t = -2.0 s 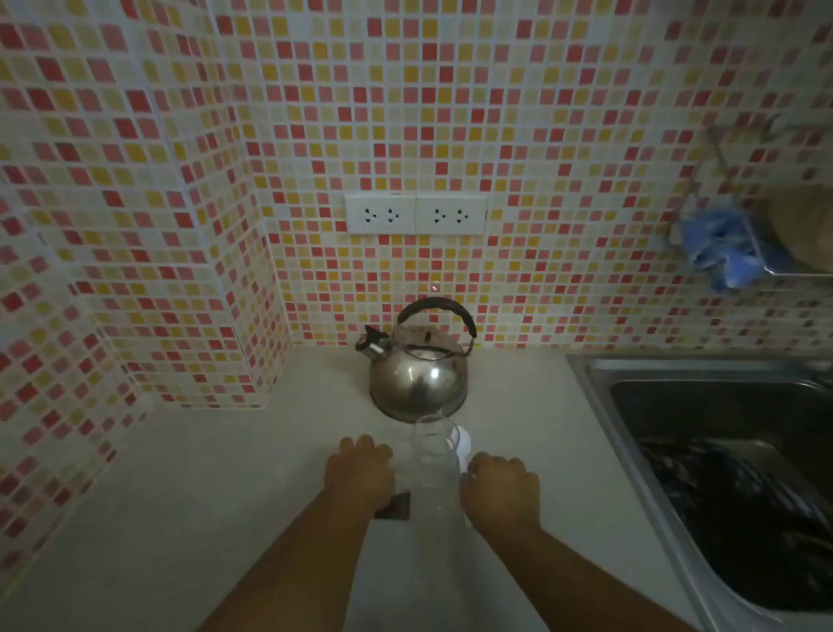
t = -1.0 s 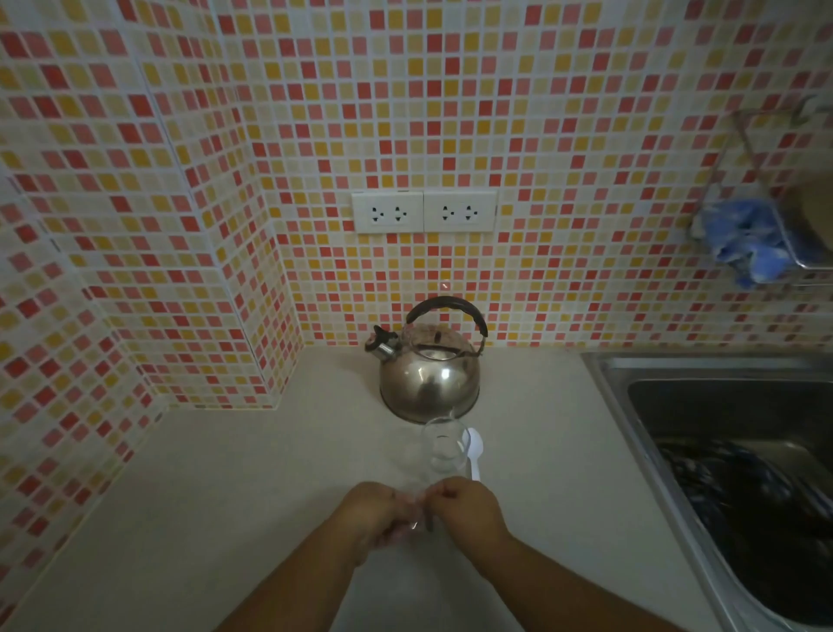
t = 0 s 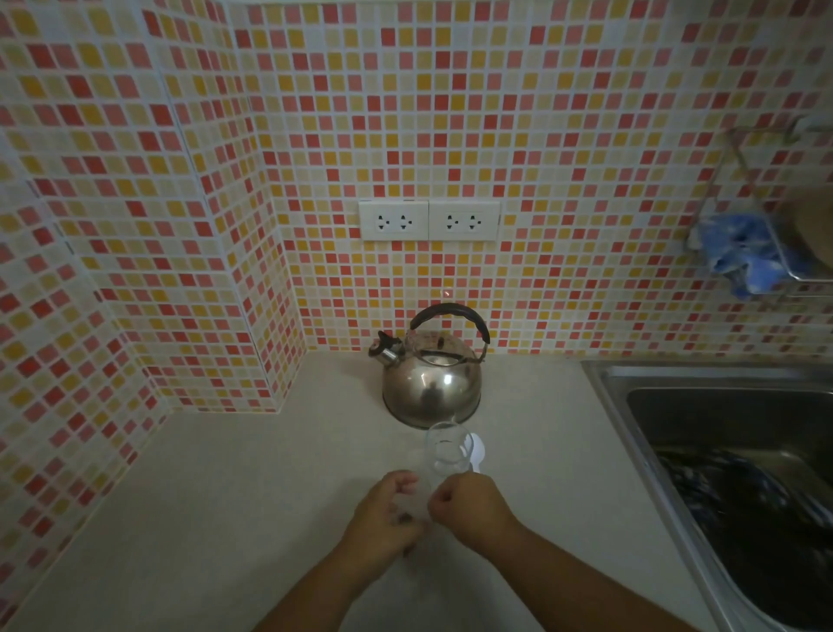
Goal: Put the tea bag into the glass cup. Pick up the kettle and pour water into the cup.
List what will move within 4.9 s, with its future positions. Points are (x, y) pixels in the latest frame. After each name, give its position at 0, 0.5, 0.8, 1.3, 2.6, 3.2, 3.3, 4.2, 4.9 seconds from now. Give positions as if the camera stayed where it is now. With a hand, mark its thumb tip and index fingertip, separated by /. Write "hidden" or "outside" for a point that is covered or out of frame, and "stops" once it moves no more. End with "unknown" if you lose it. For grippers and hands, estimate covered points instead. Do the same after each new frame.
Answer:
small clear plastic tea packet: (413, 511) (401, 509) (394, 470) (441, 431) (448, 426) (446, 436) (446, 450) (441, 528) hidden
left hand: (424, 528)/(423, 489) (419, 534)/(422, 501) (415, 488)/(413, 459) (416, 423)/(430, 410) (441, 421)/(451, 400) (450, 436)/(451, 425) (440, 434)/(441, 431) (424, 513)/(416, 494) (399, 349)/(397, 339)
right hand: (439, 504)/(441, 519) (428, 489)/(422, 501) (449, 457)/(468, 420) (448, 459)/(465, 420) (450, 453)/(463, 417) (455, 430)/(457, 427) (450, 439)/(454, 438) (453, 510)/(470, 512) (440, 320)/(436, 297)

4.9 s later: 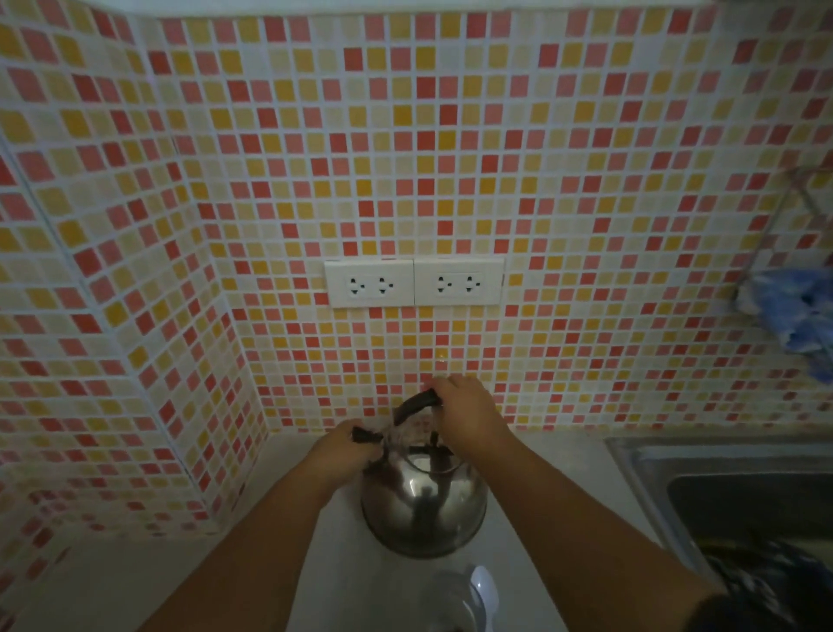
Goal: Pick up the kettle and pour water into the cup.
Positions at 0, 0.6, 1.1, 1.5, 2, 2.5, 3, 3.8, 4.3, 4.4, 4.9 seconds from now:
steel kettle with black handle: (423, 487) (469, 475) (586, 548) (614, 613) (618, 629) (618, 620) (626, 623) (635, 619) (563, 492) (532, 476) (444, 474)
left hand: (379, 451)/(377, 436) (392, 426)/(389, 395) (434, 482)/(432, 458) (444, 556)/(437, 528) (449, 593)/(441, 573) (447, 584)/(440, 566) (452, 581)/(447, 575) (451, 556)/(447, 534) (422, 409)/(424, 388) (430, 404)/(432, 380) (400, 422)/(376, 409)
right hand: (432, 408)/(426, 377) (458, 373)/(436, 358) (534, 399)/(481, 394) (532, 455)/(472, 455) (511, 484)/(454, 490) (512, 480)/(452, 485) (509, 480)/(456, 480) (535, 458)/(485, 456) (548, 336)/(520, 306) (523, 342)/(503, 315) (457, 391)/(437, 375)

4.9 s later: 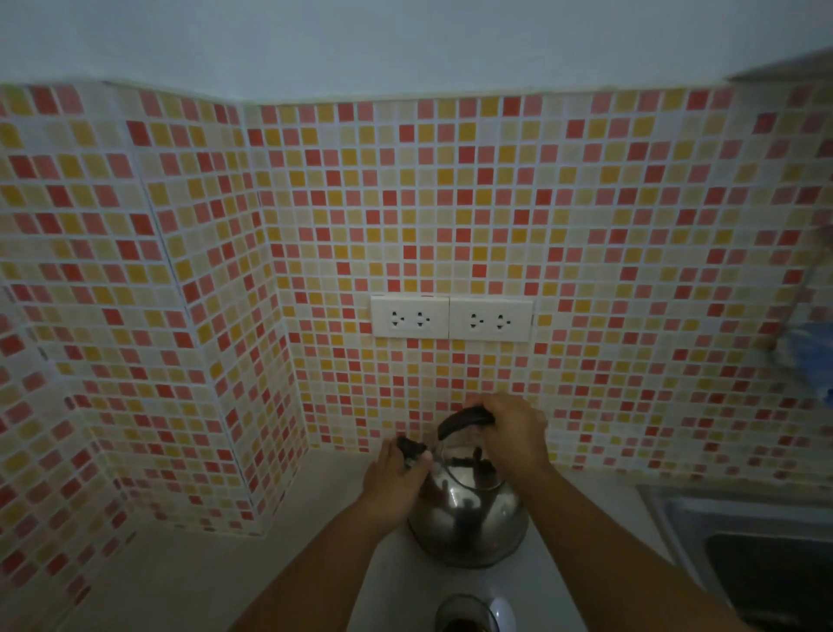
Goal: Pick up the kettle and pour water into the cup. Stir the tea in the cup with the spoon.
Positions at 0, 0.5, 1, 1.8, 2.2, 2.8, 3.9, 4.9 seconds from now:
steel kettle with black handle: (467, 500) (451, 507) stops
white plastic spoon: (504, 616) (504, 616) (504, 616) outside (498, 573) (470, 600) stops
left hand: (428, 446)/(407, 433) (414, 452)/(392, 439) (414, 455)/(377, 436) (465, 612)/(444, 533) outside/(459, 593) outside/(450, 597) outside/(450, 592) outside/(450, 592)
right hand: (483, 422)/(465, 405) (467, 431)/(449, 415) (472, 443)/(465, 411) outside (525, 589)/(524, 592) (490, 606)/(476, 581) (474, 589)/(474, 592) (472, 584)/(474, 588)

